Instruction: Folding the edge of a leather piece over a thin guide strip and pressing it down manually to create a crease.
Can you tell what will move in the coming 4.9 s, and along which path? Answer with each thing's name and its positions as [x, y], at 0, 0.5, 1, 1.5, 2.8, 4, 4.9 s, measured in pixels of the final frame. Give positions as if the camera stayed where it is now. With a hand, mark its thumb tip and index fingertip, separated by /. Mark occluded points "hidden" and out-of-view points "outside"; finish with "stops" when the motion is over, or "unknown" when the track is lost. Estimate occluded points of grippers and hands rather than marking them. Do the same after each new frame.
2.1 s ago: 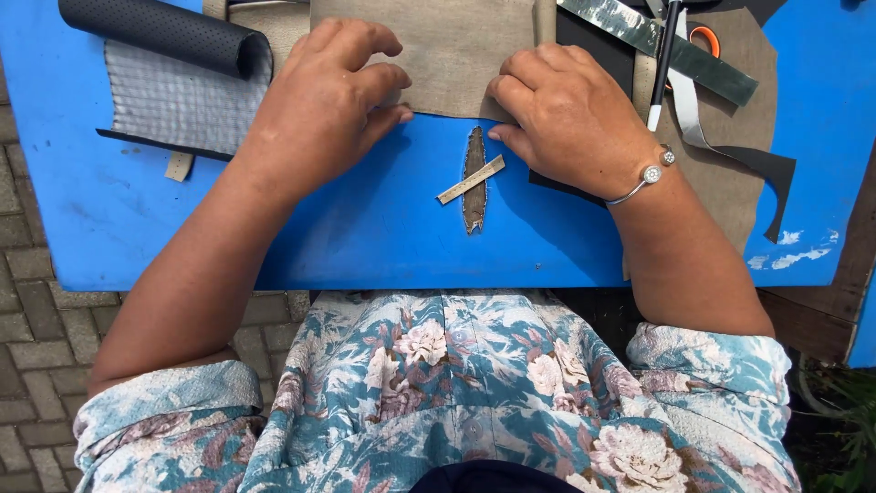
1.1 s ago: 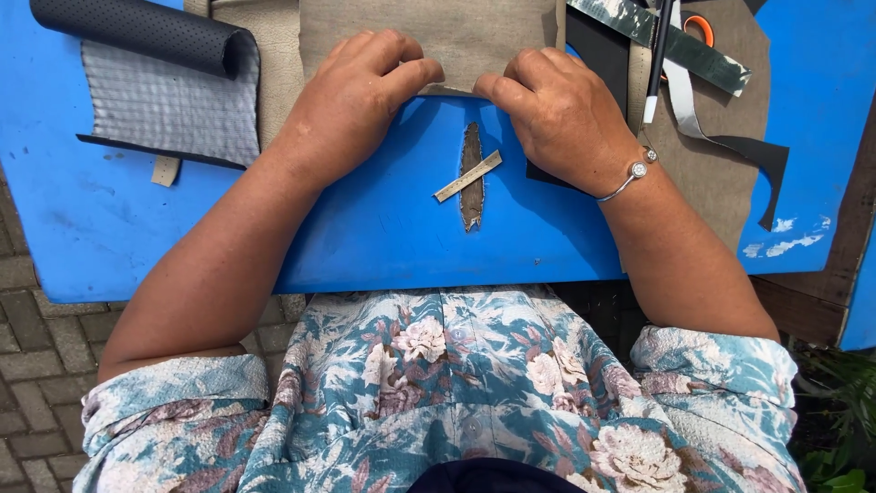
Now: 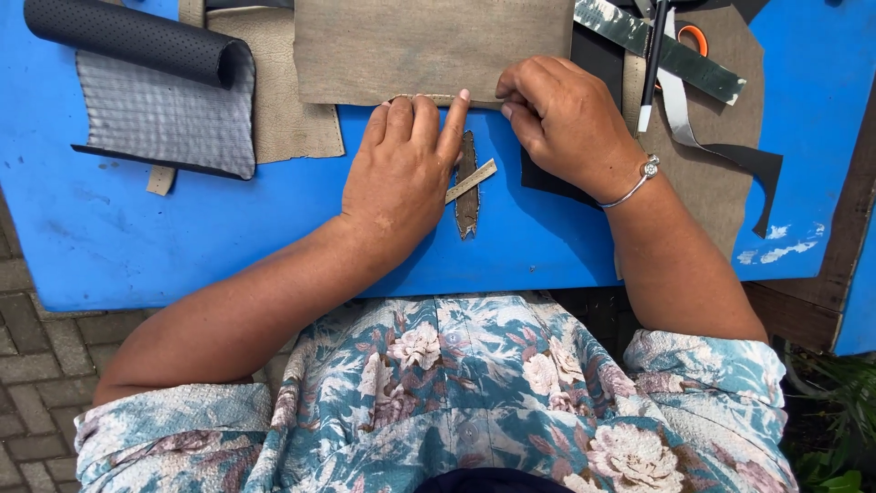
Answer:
left hand: [440, 142]/[463, 93] [476, 154]/[475, 92] [476, 160]/[476, 92] [478, 156]/[478, 93] [481, 164]/[487, 96] [356, 103]/[344, 88] [379, 115]/[388, 87]
right hand: [512, 101]/[504, 97] [540, 112]/[526, 92] [548, 102]/[536, 92] [541, 100]/[516, 98] [508, 113]/[495, 94] [500, 125]/[462, 95] [501, 112]/[463, 97]

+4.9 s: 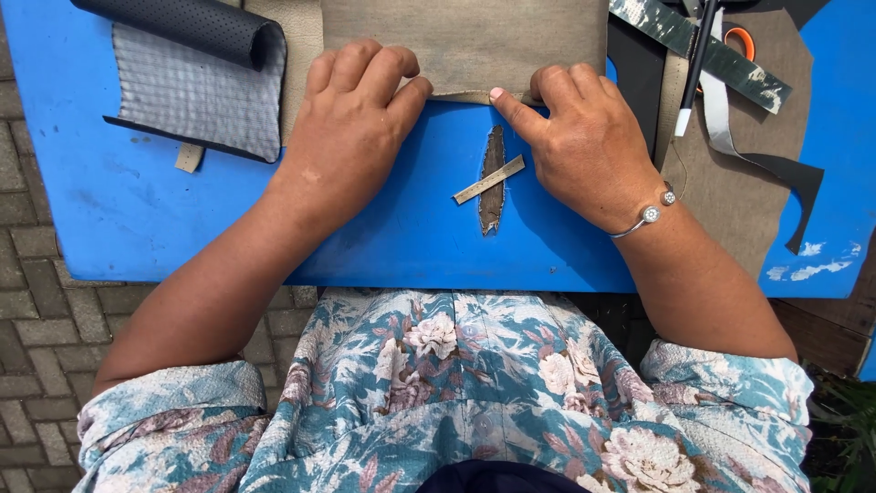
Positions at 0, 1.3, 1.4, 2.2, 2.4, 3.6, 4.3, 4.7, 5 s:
left hand: [411, 104]/[422, 75] [446, 112]/[448, 107] [447, 123]/[453, 106] [485, 140]/[491, 93] [502, 151]/[517, 98] [524, 175]/[537, 100] [523, 178]/[534, 99] stops
right hand: [534, 107]/[497, 89] [513, 106]/[504, 97] [512, 106]/[506, 98] [538, 103]/[529, 87] [539, 102]/[531, 83] [580, 100]/[585, 82] [606, 100]/[596, 98] [561, 114]/[545, 109] [548, 109]/[539, 106]

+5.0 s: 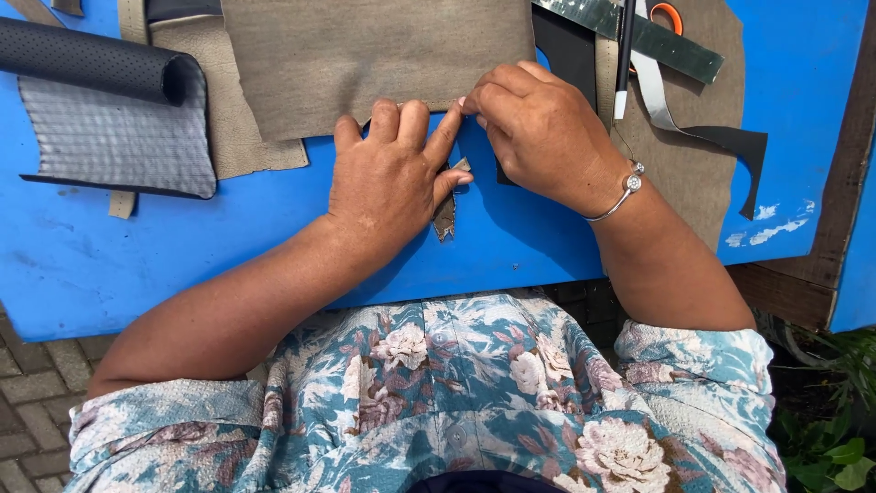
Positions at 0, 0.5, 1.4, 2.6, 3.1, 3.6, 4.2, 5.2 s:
left hand: [471, 180]/[462, 101] [383, 148]/[382, 98] [311, 113]/[319, 85] [355, 127]/[366, 100] [358, 106]/[361, 112] [365, 98]/[365, 98] [369, 94]/[374, 90] [414, 124]/[448, 77]
right hand: [480, 109]/[470, 106] [476, 124]/[432, 102] [472, 130]/[417, 106] [445, 116]/[419, 100] [438, 104]/[437, 97] [449, 88]/[442, 91] [448, 83]/[437, 86] [482, 87]/[480, 82]

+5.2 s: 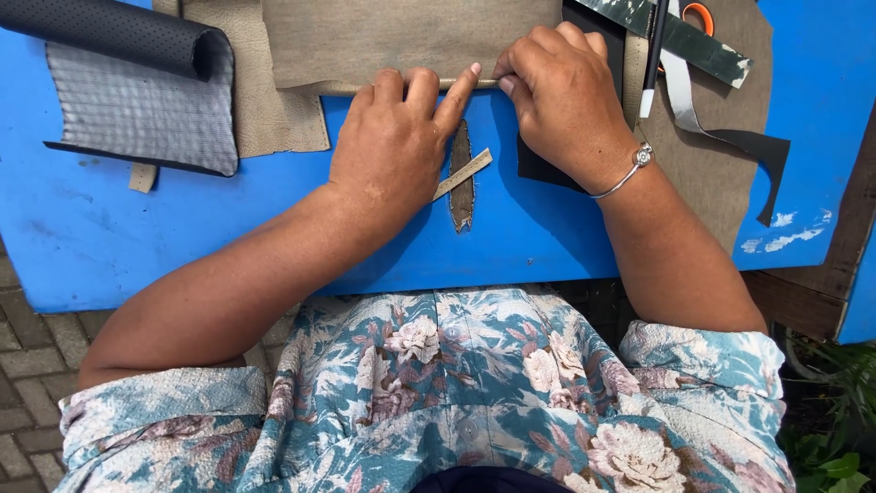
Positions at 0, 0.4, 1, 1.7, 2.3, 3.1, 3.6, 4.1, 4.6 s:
left hand: [437, 115]/[475, 69] [461, 130]/[485, 76] [472, 137]/[482, 76] [483, 148]/[498, 79] [489, 151]/[499, 78] [490, 152]/[491, 81] [490, 153]/[494, 80] [488, 153]/[507, 75] [494, 152]/[502, 78]
right hand: [507, 81]/[505, 76] [509, 76]/[501, 78] [536, 86]/[532, 72] [534, 72]/[524, 84] [554, 80]/[550, 70] [515, 82]/[502, 79] [531, 84]/[527, 71] [535, 78]/[527, 83] [550, 88]/[544, 73]

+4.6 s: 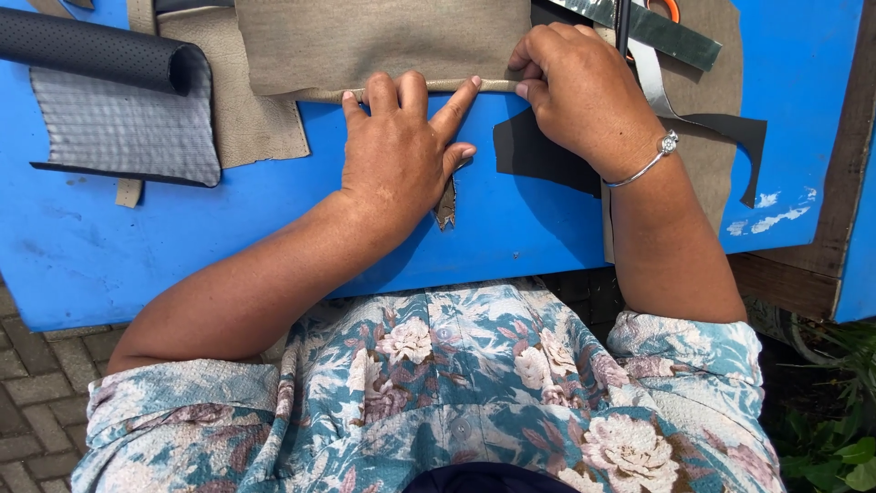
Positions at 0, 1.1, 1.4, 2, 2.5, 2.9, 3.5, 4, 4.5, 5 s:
rectangular taupe leather piece: [386, 40] [384, 43] [383, 45] [386, 43] [387, 43] [387, 44] [385, 45] [388, 46] [385, 46] [392, 58]
left hand: [472, 149]/[474, 76] [461, 149]/[454, 73] [381, 126]/[384, 104] [341, 98]/[326, 84] [346, 94]/[332, 96] [345, 95]/[335, 89] [311, 104]/[308, 101] [294, 103]/[289, 97] [356, 121]/[346, 89] [364, 103]/[363, 91]
right hand: [523, 83]/[515, 69] [502, 106]/[463, 54] [495, 117]/[441, 76] [502, 119]/[442, 75] [497, 120]/[442, 77] [484, 124]/[441, 80] [477, 125]/[440, 82] [480, 125]/[440, 81] [453, 101]/[444, 73] [443, 97]/[439, 97]

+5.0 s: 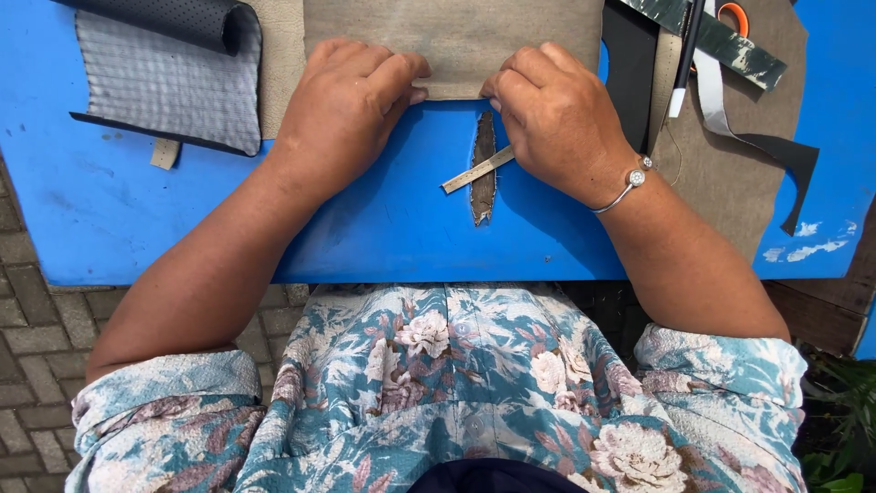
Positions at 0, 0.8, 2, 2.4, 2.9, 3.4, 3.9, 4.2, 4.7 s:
left hand: [416, 86]/[418, 74] [424, 90]/[417, 72] [462, 131]/[466, 75] [482, 152]/[459, 76] [500, 174]/[495, 86] [507, 175]/[491, 83] [518, 188]/[527, 90] [528, 186]/[530, 85] [528, 184]/[531, 81]
right hand: [497, 89]/[493, 88] [506, 80]/[492, 80] [502, 89]/[474, 80] [529, 87]/[523, 78] [526, 84]/[527, 75] [564, 92]/[558, 78] [563, 89]/[560, 81] [560, 96]/[559, 87] [590, 91]/[584, 69]

